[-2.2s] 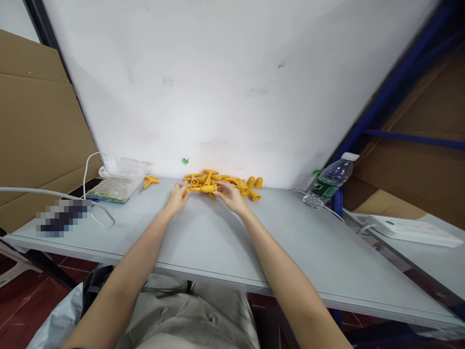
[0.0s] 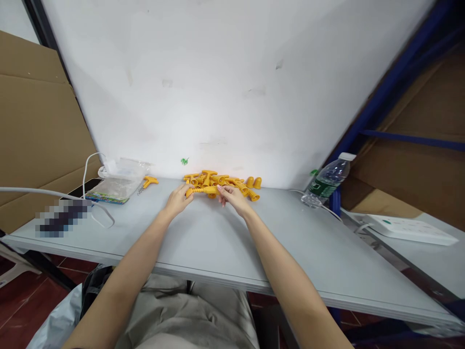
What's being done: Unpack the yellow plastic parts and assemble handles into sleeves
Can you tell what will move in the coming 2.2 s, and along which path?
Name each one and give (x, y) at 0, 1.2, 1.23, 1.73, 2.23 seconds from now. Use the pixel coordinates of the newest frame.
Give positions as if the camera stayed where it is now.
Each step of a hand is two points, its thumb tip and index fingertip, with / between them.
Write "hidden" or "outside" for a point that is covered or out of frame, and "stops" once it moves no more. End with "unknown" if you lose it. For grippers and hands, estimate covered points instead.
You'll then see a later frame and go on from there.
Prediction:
yellow T-shaped corkscrew handle: (193, 191) (191, 191) (191, 191) (194, 188) (236, 170)
yellow plastic sleeve: (210, 190) (208, 189) (208, 189) (210, 188) (244, 184)
left hand: (191, 194)/(194, 188) (194, 192)/(193, 188) (194, 192)/(193, 188) (197, 193)/(193, 178) (195, 193)/(197, 186)
right hand: (216, 186)/(220, 196) (213, 189)/(212, 184) (213, 189)/(212, 184) (217, 186)/(221, 184) (239, 184)/(243, 178)

